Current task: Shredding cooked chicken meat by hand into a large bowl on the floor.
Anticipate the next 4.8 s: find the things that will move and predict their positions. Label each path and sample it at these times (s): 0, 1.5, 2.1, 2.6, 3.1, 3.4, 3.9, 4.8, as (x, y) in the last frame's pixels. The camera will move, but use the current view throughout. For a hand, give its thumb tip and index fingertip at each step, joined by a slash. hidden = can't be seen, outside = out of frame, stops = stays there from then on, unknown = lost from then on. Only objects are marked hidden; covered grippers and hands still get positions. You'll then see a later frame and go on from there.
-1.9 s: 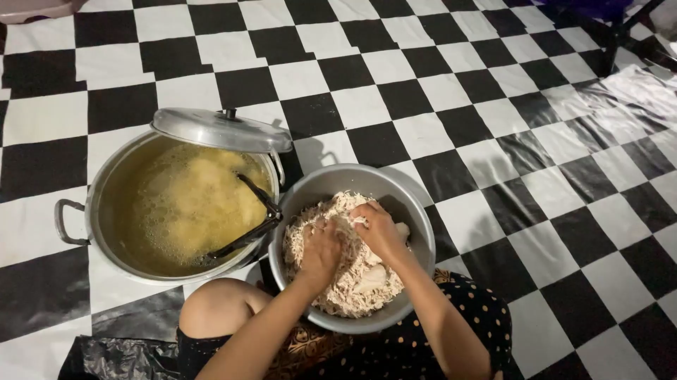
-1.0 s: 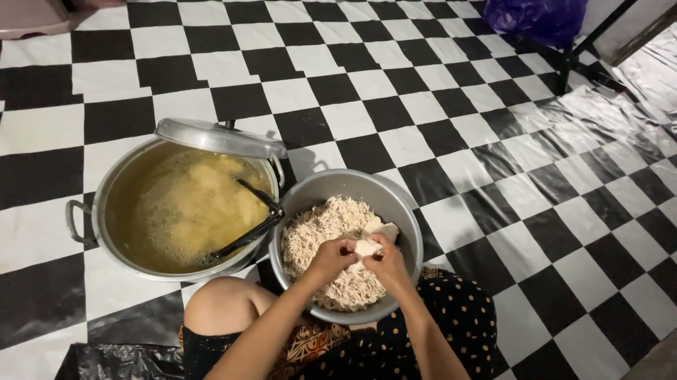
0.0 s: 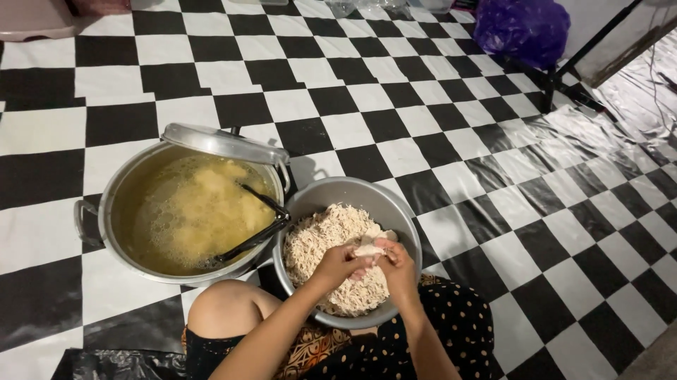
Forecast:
left hand: (370, 260)/(365, 255) (363, 258)/(363, 236) (364, 261)/(362, 243) (363, 261)/(362, 247) (365, 262)/(366, 243) (366, 264)/(367, 243) (365, 264)/(368, 244) (367, 261)/(363, 229)
right hand: (377, 255)/(378, 239) (374, 255)/(374, 248) (387, 253)/(381, 249) (389, 259)/(383, 251) (385, 260)/(381, 253) (373, 267)/(373, 260) (371, 266)/(372, 264) (372, 263)/(371, 257)

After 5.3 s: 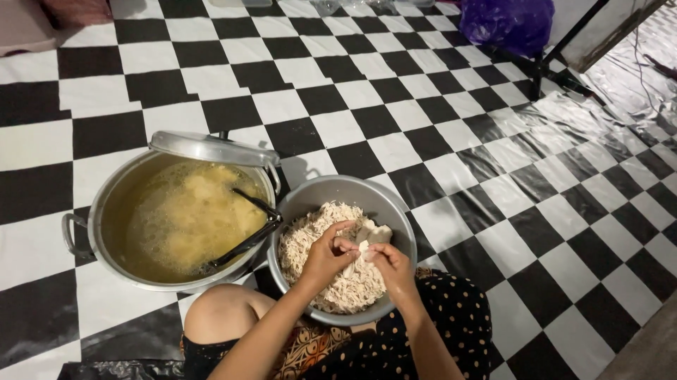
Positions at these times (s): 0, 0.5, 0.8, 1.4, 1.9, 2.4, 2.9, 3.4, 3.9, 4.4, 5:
pale cooked chicken chunk: (363, 247) (359, 245) (361, 251) (363, 254) (360, 252) (340, 255) (348, 261) stops
small strip of cooked chicken: hidden hidden hidden hidden hidden hidden (354, 266) (378, 261) (361, 266) (351, 275) (355, 268)
left hand: (359, 256)/(355, 223) (358, 254)/(354, 222) (357, 259)/(353, 223) (360, 260)/(355, 222) (356, 255)/(354, 223) (339, 274)/(335, 272) (343, 274)/(341, 270) (335, 277)/(331, 278) (350, 270)/(351, 270) (347, 285)/(346, 285) (348, 278)/(348, 277)
right hand: (371, 252)/(366, 249) (369, 255)/(365, 252) (364, 261)/(367, 255) (366, 259)/(365, 252) (370, 256)/(366, 246) (379, 270)/(370, 264) (366, 268)/(361, 261) (379, 269)/(376, 259) (371, 268)/(369, 246) (358, 285)/(358, 276) (368, 266)/(361, 260)

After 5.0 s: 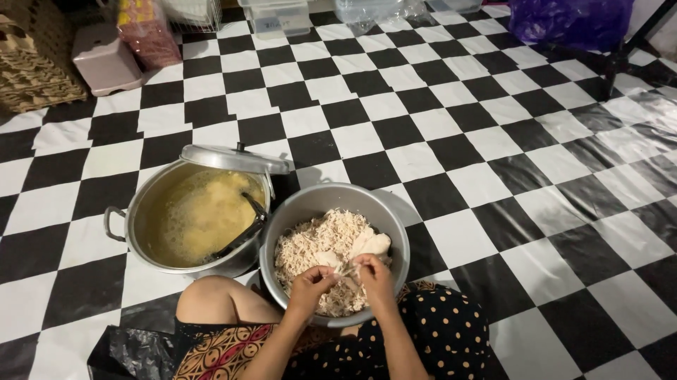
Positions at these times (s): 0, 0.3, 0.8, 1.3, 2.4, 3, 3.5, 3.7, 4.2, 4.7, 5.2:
small strip of cooked chicken: (345, 269) (340, 273) (343, 273) (344, 271) (365, 271) (346, 273) stops
left hand: (336, 278)/(337, 277) (336, 282)/(336, 284) (337, 280)/(338, 281) (336, 279)/(339, 275) (347, 277)/(350, 279) (340, 277)/(343, 273) (339, 279)/(337, 254) (340, 278)/(336, 252) (339, 278)/(337, 273) (339, 279)/(335, 282) (341, 280)/(336, 275)
right hand: (359, 268)/(353, 262) (343, 282)/(343, 275) (353, 272)/(350, 265) (360, 269)/(350, 268) (366, 273)/(365, 270) (351, 277)/(349, 272) (345, 281)/(346, 274) (359, 272)/(353, 264) (346, 278)/(346, 272) (362, 278)/(358, 267) (353, 277)/(347, 262)

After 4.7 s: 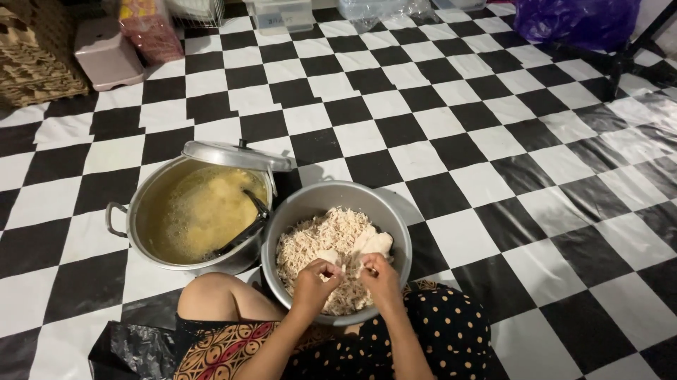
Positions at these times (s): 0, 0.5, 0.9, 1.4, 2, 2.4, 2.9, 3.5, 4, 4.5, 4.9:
left hand: (341, 277)/(337, 280) (344, 278)/(338, 273) (341, 279)/(339, 278) (343, 271)/(345, 277) (348, 279)/(347, 278) (340, 275)/(338, 273) (346, 276)/(345, 273) (346, 279)/(345, 270) (330, 271)/(333, 258) (341, 273)/(340, 274) (347, 277)/(350, 272)
right hand: (364, 276)/(360, 265) (355, 275)/(349, 261) (352, 280)/(353, 260) (366, 268)/(364, 260) (352, 279)/(352, 269) (356, 273)/(353, 262) (361, 278)/(359, 270) (348, 279)/(350, 270) (370, 268)/(367, 256) (366, 266)/(364, 260) (365, 267)/(365, 257)

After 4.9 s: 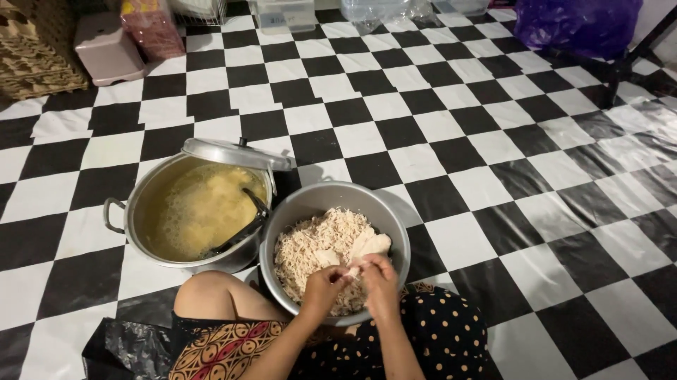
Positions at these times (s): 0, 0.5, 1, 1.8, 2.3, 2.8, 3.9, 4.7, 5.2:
small strip of cooked chicken: (353, 271) (347, 270) (343, 270) (339, 267) (346, 273) (342, 272) (345, 272) (350, 271) (345, 274)
left hand: (346, 278)/(350, 273) (346, 277)/(346, 280) (344, 280)/(342, 265) (343, 280)/(341, 252) (347, 280)/(347, 276) stops
right hand: (364, 268)/(365, 258) (354, 279)/(355, 268) (350, 284)/(351, 268) (351, 283)/(352, 263) (356, 278)/(354, 264) (352, 280)/(350, 267) (354, 280)/(352, 268) (360, 275)/(358, 264) (352, 284)/(354, 269)

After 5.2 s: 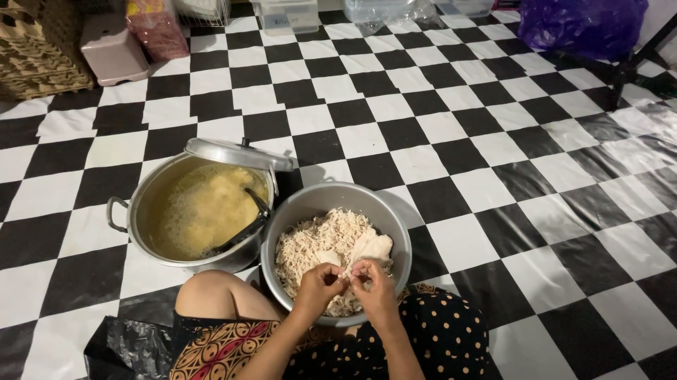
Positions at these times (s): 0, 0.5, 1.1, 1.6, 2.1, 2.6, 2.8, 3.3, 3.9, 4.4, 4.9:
small strip of cooked chicken: (345, 274) (344, 272) (351, 271) (350, 272) (348, 271) (350, 272) (347, 274) (351, 275) (359, 266) hidden hidden
left hand: (347, 281)/(347, 279) (342, 280)/(342, 278) (343, 275)/(339, 251) (343, 277)/(340, 252) (340, 279)/(336, 252) (342, 279)/(331, 244) (344, 280)/(332, 244) (344, 281)/(332, 243) (340, 269)/(331, 233) (333, 266)/(343, 262) (333, 266)/(340, 255)
right hand: (352, 284)/(354, 269) (351, 282)/(350, 273) (362, 271)/(358, 265) (359, 270)/(356, 266) (360, 273)/(353, 265) (368, 272)/(359, 269) (351, 282)/(351, 274) (354, 283)/(354, 272) (357, 270)/(356, 262) (351, 280)/(349, 277) (333, 282)/(345, 245)

